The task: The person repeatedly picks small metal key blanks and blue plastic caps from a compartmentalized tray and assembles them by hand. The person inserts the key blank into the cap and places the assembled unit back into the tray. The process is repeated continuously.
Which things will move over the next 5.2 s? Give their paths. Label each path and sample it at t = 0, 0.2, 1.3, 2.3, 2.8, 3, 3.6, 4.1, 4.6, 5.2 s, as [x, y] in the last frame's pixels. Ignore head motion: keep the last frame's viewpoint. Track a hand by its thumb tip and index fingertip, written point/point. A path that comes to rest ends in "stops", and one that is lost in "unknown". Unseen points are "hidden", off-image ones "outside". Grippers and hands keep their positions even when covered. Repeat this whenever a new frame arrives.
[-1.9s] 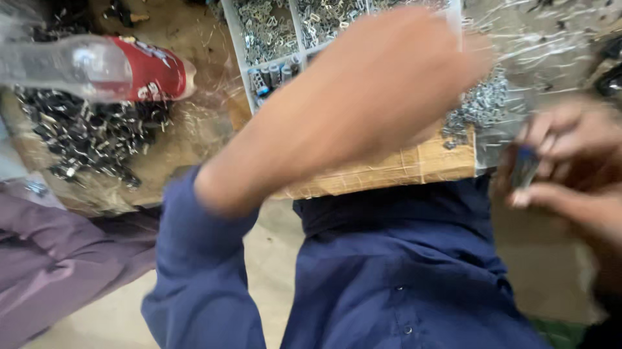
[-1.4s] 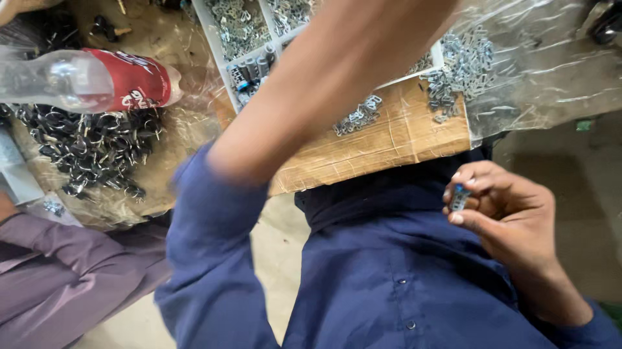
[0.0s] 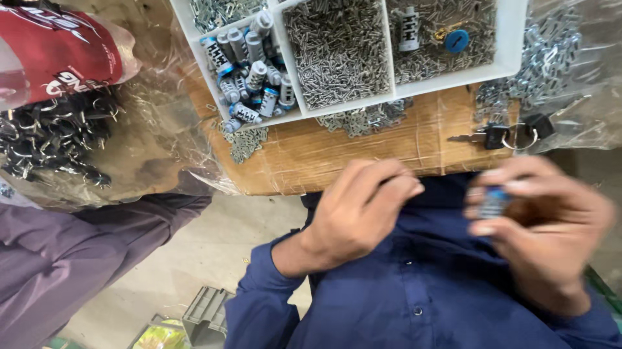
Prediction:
grey lock cylinder with blue cap: [494, 203] [440, 197] [376, 227] [405, 220] [407, 198] [405, 195] [393, 199] [406, 201] [395, 189] [411, 195]
left hand: [404, 183]/[408, 170] [336, 176]/[336, 169] [350, 237]/[348, 228] [310, 183]/[283, 155] [330, 206]/[323, 197] [377, 205]/[367, 201] [369, 204]/[363, 204] [339, 182]/[321, 153] [361, 201]/[355, 197] [346, 174]/[332, 148]
right hand: [487, 220]/[521, 185] [435, 216]/[447, 184] [384, 238]/[374, 210] [404, 233]/[402, 203] [406, 216]/[409, 182] [404, 212]/[407, 178] [394, 216]/[393, 182] [409, 219]/[411, 188] [398, 206]/[399, 174] [409, 211]/[408, 187]

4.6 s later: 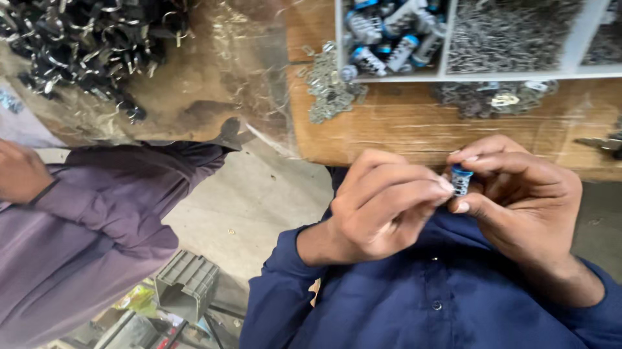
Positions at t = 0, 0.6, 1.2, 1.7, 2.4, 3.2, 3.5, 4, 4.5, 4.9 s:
grey lock cylinder with blue cap: [461, 181] [473, 190] [488, 179] [490, 224] [588, 228] [501, 196] [502, 206] [486, 212] [491, 203] [545, 208]
left hand: [427, 188]/[434, 181] [420, 155]/[418, 122] [437, 176]/[453, 174] [487, 216]/[512, 199] [507, 172]/[540, 129] [486, 212]/[529, 209] [488, 208]/[522, 206] [493, 218]/[532, 214] [468, 219]/[510, 218] [523, 177]/[555, 145]
right hand: [459, 200]/[470, 166] [464, 207]/[473, 181] [483, 198]/[500, 163] [491, 233]/[501, 205] [566, 233]/[602, 211] [490, 213]/[509, 180] [497, 228]/[513, 189] [477, 236]/[495, 197] [480, 224]/[498, 189] [533, 224]/[553, 190]

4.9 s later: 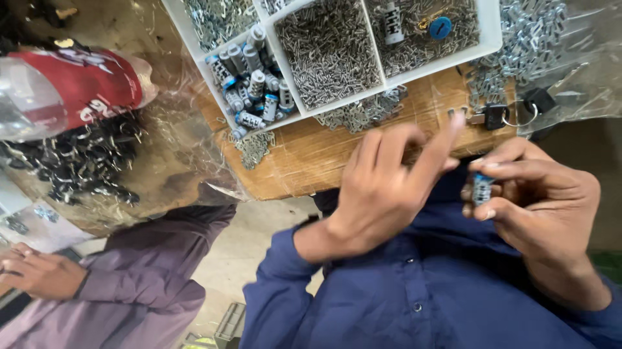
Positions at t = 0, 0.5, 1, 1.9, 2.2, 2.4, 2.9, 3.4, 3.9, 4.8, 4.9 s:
grey lock cylinder with blue cap: [482, 188] [456, 179] [440, 185] [603, 164] [514, 165] [420, 186] [427, 237] hidden hidden hidden hidden
black-headed keys on a ring: [512, 111] [512, 111] [512, 111] [538, 127] [363, 189] [334, 214] [377, 233] hidden hidden hidden hidden
grey lock cylinder with blue cap: hidden hidden hidden hidden hidden hidden hidden hidden [381, 4] [397, 15] [397, 17]
left hand: [441, 167]/[446, 137] [414, 182]/[408, 177] [425, 209]/[446, 194] [512, 138]/[528, 114] [410, 189]/[389, 168] [371, 201]/[357, 199] [385, 245]/[407, 241] [289, 110]/[262, 79] [347, 94]/[336, 64] [349, 29]/[339, 21] [350, 29]/[338, 22]
right hand: [476, 205]/[484, 170] [454, 199]/[464, 161] [442, 205]/[448, 170] [612, 189]/[608, 168] [523, 172]/[516, 162] [431, 184]/[423, 169] [427, 222]/[413, 202] [584, 41]/[566, 45] [380, 2]/outside [397, 38]/outside [397, 37]/outside

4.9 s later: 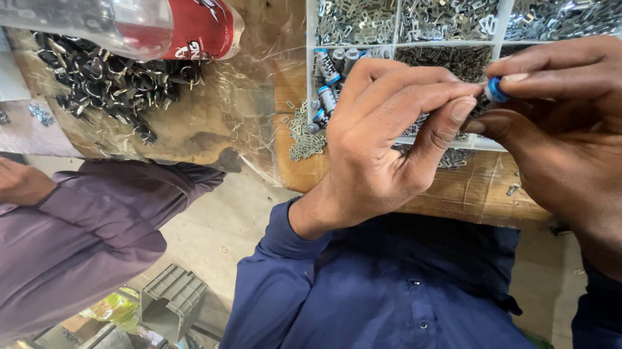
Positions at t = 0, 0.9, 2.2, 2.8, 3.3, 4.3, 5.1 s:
grey lock cylinder with blue cap: [491, 95] [495, 83] [512, 70] [501, 89] [501, 79] [502, 80] [511, 75]
left hand: [468, 104]/[463, 94] [460, 106]/[464, 75] [460, 98]/[453, 87] [469, 103]/[477, 87] [460, 103]/[459, 93] [455, 103]/[430, 101] [468, 97]/[460, 96]
right hand: [480, 110]/[521, 80] [485, 102]/[518, 70] [501, 99]/[527, 61] [495, 110]/[523, 80] [493, 104]/[515, 70] [484, 105]/[515, 70] [495, 103]/[531, 64]

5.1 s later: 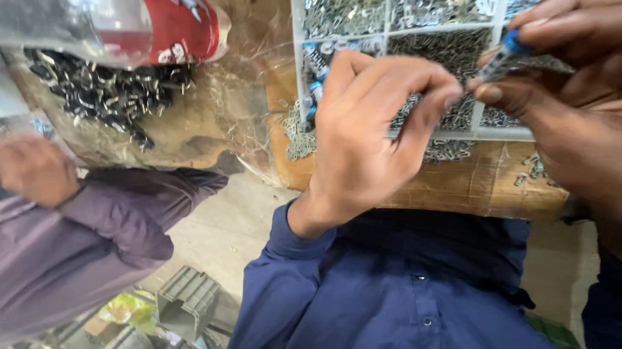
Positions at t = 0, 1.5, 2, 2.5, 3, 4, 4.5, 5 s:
grey lock cylinder with blue cap: [503, 55] [496, 72] [503, 51] outside [530, 246] outside [450, 249] [400, 258]
left hand: [454, 80]/[445, 79] [465, 95]/[462, 78] [436, 95]/[433, 82] [553, 114]/[603, 94] unknown
right hand: [489, 86]/[524, 42] [479, 92]/[517, 53] [487, 75]/[516, 26] [579, 179]/outside [519, 259]/[546, 244] [614, 224]/outside [444, 258]/[459, 238] [399, 267]/[401, 248]

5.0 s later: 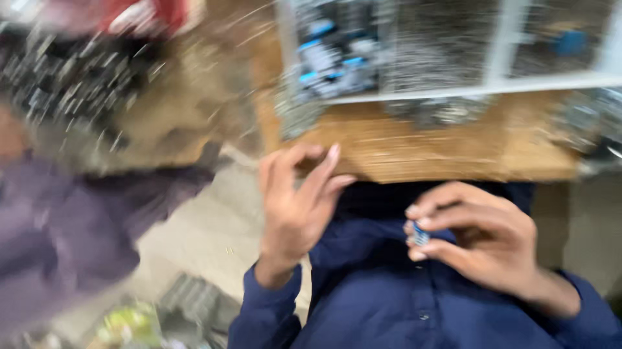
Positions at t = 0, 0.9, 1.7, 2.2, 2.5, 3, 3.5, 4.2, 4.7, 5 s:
grey lock cylinder with blue cap: [420, 233] [455, 202] [500, 216] [488, 202] [481, 199] [498, 211] [492, 210] [438, 215] [436, 217] [429, 219]
left hand: [352, 177]/[339, 149] [444, 222]/[465, 212] [449, 194]/[471, 182] [414, 177]/[425, 172] [484, 203]/[501, 193] [495, 194]/[495, 167] [438, 182]/[455, 168] [405, 209]/[396, 188] [375, 176]/[334, 129] [359, 189]/[360, 164]
right hand: [419, 243]/[422, 222] [453, 225]/[464, 195] [495, 228]/[513, 196] [482, 215]/[498, 183] [478, 214]/[493, 180] [484, 232]/[499, 200] [486, 226]/[503, 192] [440, 230]/[440, 199] [437, 225]/[437, 199] [432, 228]/[431, 204]

